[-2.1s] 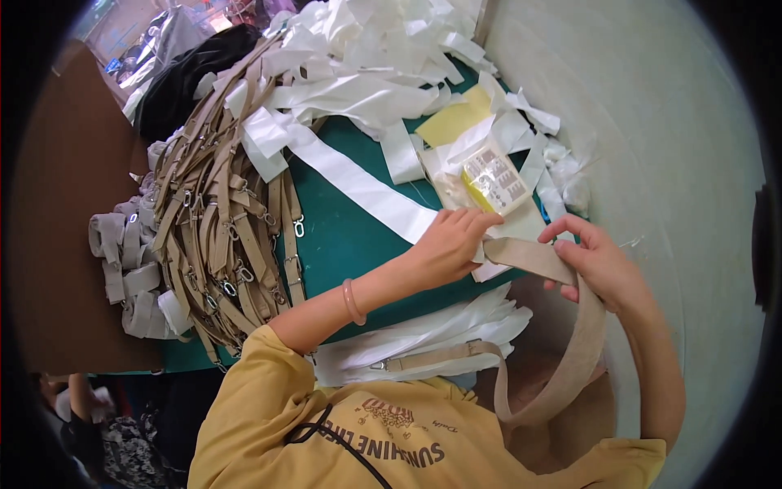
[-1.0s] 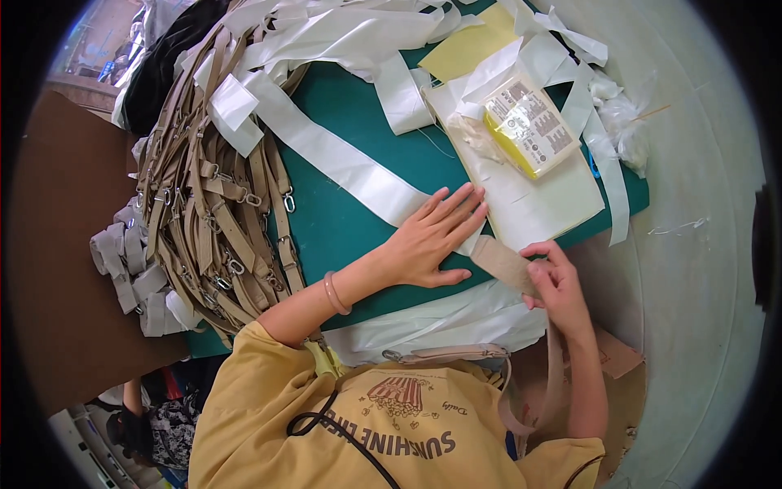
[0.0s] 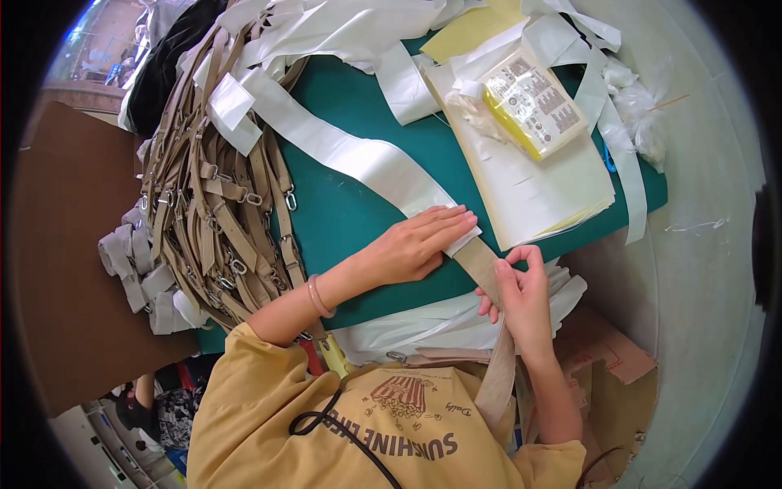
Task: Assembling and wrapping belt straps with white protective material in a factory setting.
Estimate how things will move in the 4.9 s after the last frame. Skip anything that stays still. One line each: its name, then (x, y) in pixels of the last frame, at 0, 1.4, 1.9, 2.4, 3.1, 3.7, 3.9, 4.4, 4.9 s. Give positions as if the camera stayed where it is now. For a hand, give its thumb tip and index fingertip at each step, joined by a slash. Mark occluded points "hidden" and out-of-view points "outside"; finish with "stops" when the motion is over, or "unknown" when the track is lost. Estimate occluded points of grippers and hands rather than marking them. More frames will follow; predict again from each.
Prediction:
tan strap with metal clasps: (500, 373) (550, 326) outside hidden hidden (250, 484) (249, 477) (282, 471) (248, 472)
long white protective sleeve: (360, 159) (312, 168) (293, 395) outside outside (318, 385) (323, 390) (306, 378) (286, 384)
left hand: (441, 251)/(475, 223) (456, 284)/(475, 237) outside unknown
right hand: (501, 260)/(502, 261) (542, 341)/(539, 312) unknown

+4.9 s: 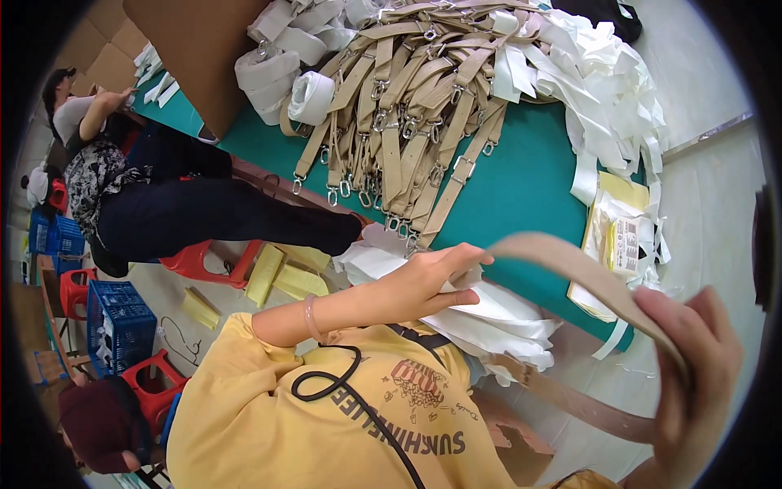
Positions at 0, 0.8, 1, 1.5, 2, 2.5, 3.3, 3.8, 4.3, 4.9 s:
tan strap with metal clasps: (605, 284) (572, 292) (557, 253) (537, 228) (498, 264) (483, 265) (530, 268) (497, 303) (508, 321) (517, 324)
long white protective sleeve: (385, 254) (453, 259) (452, 260) (393, 239) (397, 236) (430, 270) (461, 270) (410, 295) (424, 292) (436, 306)
left hand: (468, 301)/(486, 258) (464, 284)/(491, 243) (468, 285)/(483, 244) (486, 282)/(494, 262) (487, 293)/(499, 265) (437, 300)/(454, 270) (457, 289)/(480, 262) (476, 283)/(457, 294) (488, 283)/(469, 299) (507, 301)/(480, 307)
right hand: (672, 340)/(649, 295) (663, 317)/(640, 276) (635, 321)/(602, 281) (594, 296)/(585, 276) (532, 284)/(522, 273) (516, 286)/(510, 273) (579, 301)/(563, 258) (559, 327)/(539, 293) (556, 349)/(540, 311) (515, 336)/(505, 301)

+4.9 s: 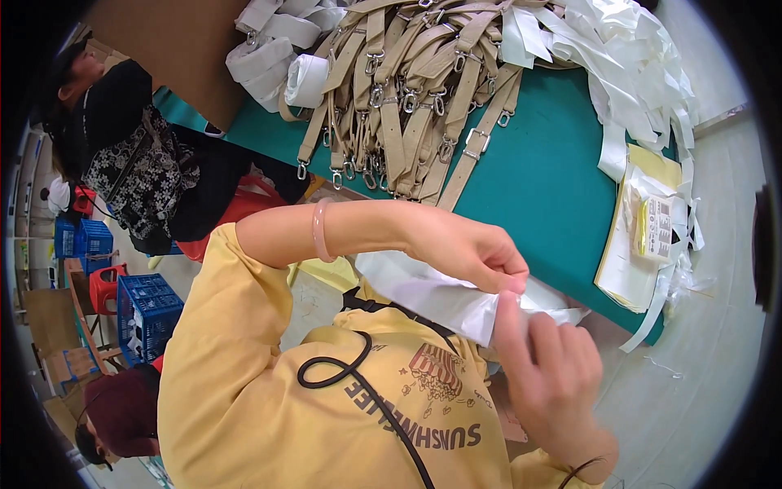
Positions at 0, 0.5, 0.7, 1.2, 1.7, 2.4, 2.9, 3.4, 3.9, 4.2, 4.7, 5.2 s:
tan strap with metal clasps: (528, 328) (556, 293) (555, 298) (568, 252) (501, 232) (565, 314) (521, 319) (497, 235) (512, 219) (536, 259) (552, 263) (527, 269)
long white protective sleeve: (440, 300) (456, 252) (466, 284) (478, 248) (444, 212) (461, 232) (478, 221) (468, 212) (472, 214) (504, 240) (503, 243) (531, 257)
left hand: (520, 299)/(491, 303) (441, 267)/(509, 223) (486, 306)/(549, 254) (503, 260)/(503, 242) (457, 230)/(454, 186) (465, 245)/(474, 221) (477, 230)/(480, 210) (481, 232)/(462, 211) (480, 228)/(473, 204) (504, 254)/(498, 232) (496, 249)/(500, 236) (527, 265)/(521, 245)
right hand: (527, 340)/(516, 300) (621, 358)/(644, 324) (626, 381)/(616, 316) (640, 333)/(625, 274) (517, 281)/(531, 198) (668, 409)/(670, 362) (607, 348)/(606, 330) (553, 285)/(549, 249) (559, 288)/(565, 236) (526, 284)/(546, 244) (582, 298)/(586, 283) (546, 301)/(541, 290)

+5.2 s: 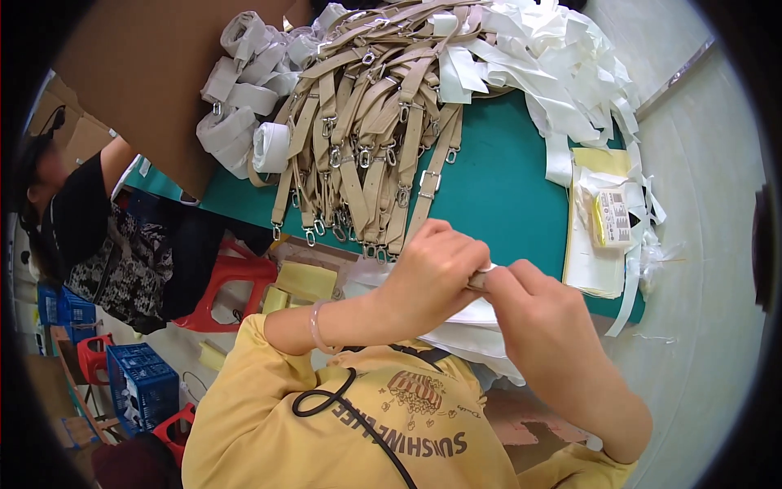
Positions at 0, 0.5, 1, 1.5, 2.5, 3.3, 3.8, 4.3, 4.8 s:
tan strap with metal clasps: (479, 280) (540, 270) (532, 284) (535, 291) hidden hidden hidden hidden hidden
long white protective sleeve: (484, 270) (488, 267) (504, 284) (511, 294) (486, 315) hidden hidden hidden hidden
tan strap with metal clasps: (435, 167) (435, 167) (435, 167) (435, 167) (435, 167) (435, 167) (481, 158) (571, 337) (570, 325)
left hand: (483, 277)/(472, 262) (474, 301)/(483, 267) (514, 306)/(545, 230) (498, 292)/(529, 251) (472, 329)/(499, 301) (500, 167)/(499, 165) (476, 152)/(448, 151) (526, 285)/(518, 295) (573, 194)/(574, 192)
right hand: (503, 301)/(494, 294) (561, 299)/(572, 282) (552, 298)/(560, 282) (533, 308)/(539, 283) (600, 268)/(599, 257) (533, 148)/(550, 143) (448, 198)/(450, 211) (628, 254)/(630, 232) (658, 282)/(665, 268)

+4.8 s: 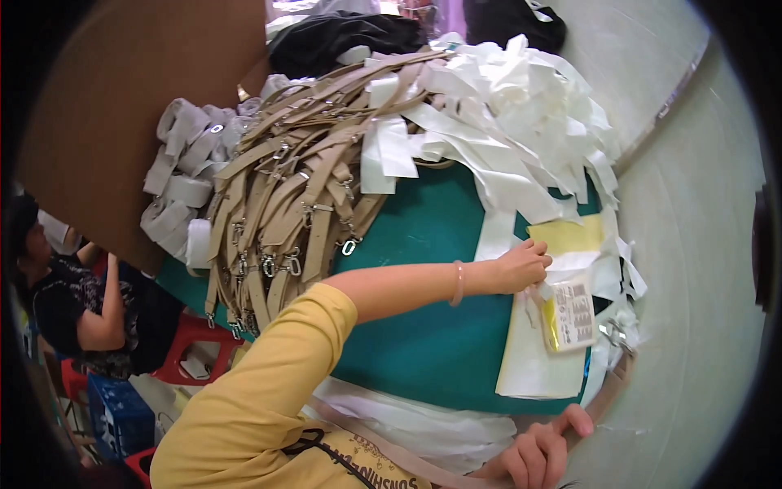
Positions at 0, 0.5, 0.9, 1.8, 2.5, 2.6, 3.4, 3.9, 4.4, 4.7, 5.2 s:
tan strap with metal clasps: (446, 477) (431, 483) outside (416, 476) (411, 476) (412, 477) (405, 470) (405, 469) (403, 466) (402, 465) (387, 464)
long white protective sleeve: (393, 147) (392, 139) (452, 220) (457, 260) (453, 215) (459, 242) (453, 244) (438, 240) (487, 268) (479, 274) (477, 278)
left hand: (530, 280)/(532, 277) (389, 201)/(395, 193) (455, 352)/(450, 346) (439, 383)/(436, 381) (435, 291)/(437, 292) (476, 377)/(470, 364) (460, 366)/(461, 350) (454, 350)/(470, 349) (451, 370)/(476, 357) (437, 388)/(450, 384) (432, 390)/(439, 386)
right hand: (591, 430)/(596, 426) (574, 443)/(561, 441) (563, 484)/(566, 466) (483, 445)/(480, 434) (473, 443)/(467, 446) (471, 447)/(466, 450) (467, 450)/(461, 441) (469, 444)/(462, 437) (463, 439)/(457, 439) (462, 441)/(456, 441) (433, 441)/(430, 439)

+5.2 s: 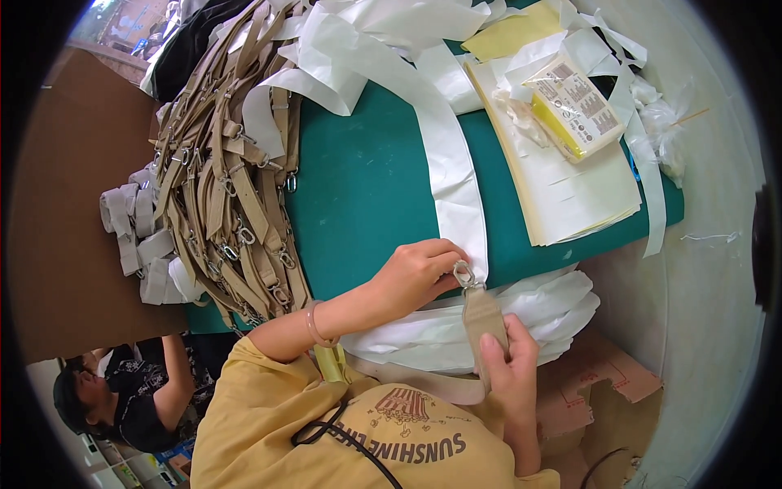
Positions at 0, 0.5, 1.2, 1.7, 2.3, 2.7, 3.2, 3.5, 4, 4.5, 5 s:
tan strap with metal clasps: (450, 389) (453, 394) (439, 389) (442, 392) (433, 391) (434, 378) (409, 373) (402, 371) (458, 408) (471, 408) (342, 466)
long white protective sleeve: (437, 128) (444, 135) (441, 137) (424, 136) (422, 139) (401, 150) (394, 132) (380, 116) (343, 157) (363, 157) (257, 308)
left hand: (457, 279)/(461, 270) (462, 284)/(465, 277) (464, 275)/(464, 270) (458, 285)/(464, 277) (452, 283)/(471, 265) (446, 292)/(464, 281) (408, 235)/(414, 260) (427, 233)/(425, 268) (427, 345)/(416, 340) (467, 301)/(486, 290) (251, 450)/(255, 438)
right hand: (484, 342)/(481, 341) (497, 363)/(497, 327) (476, 344)/(473, 325) (482, 354)/(478, 333) (473, 338)/(466, 326) (478, 310)/(470, 307) (442, 281)/(436, 286) (435, 324)/(419, 329) (470, 328)/(468, 353) (473, 333)/(472, 337) outside/(390, 486)

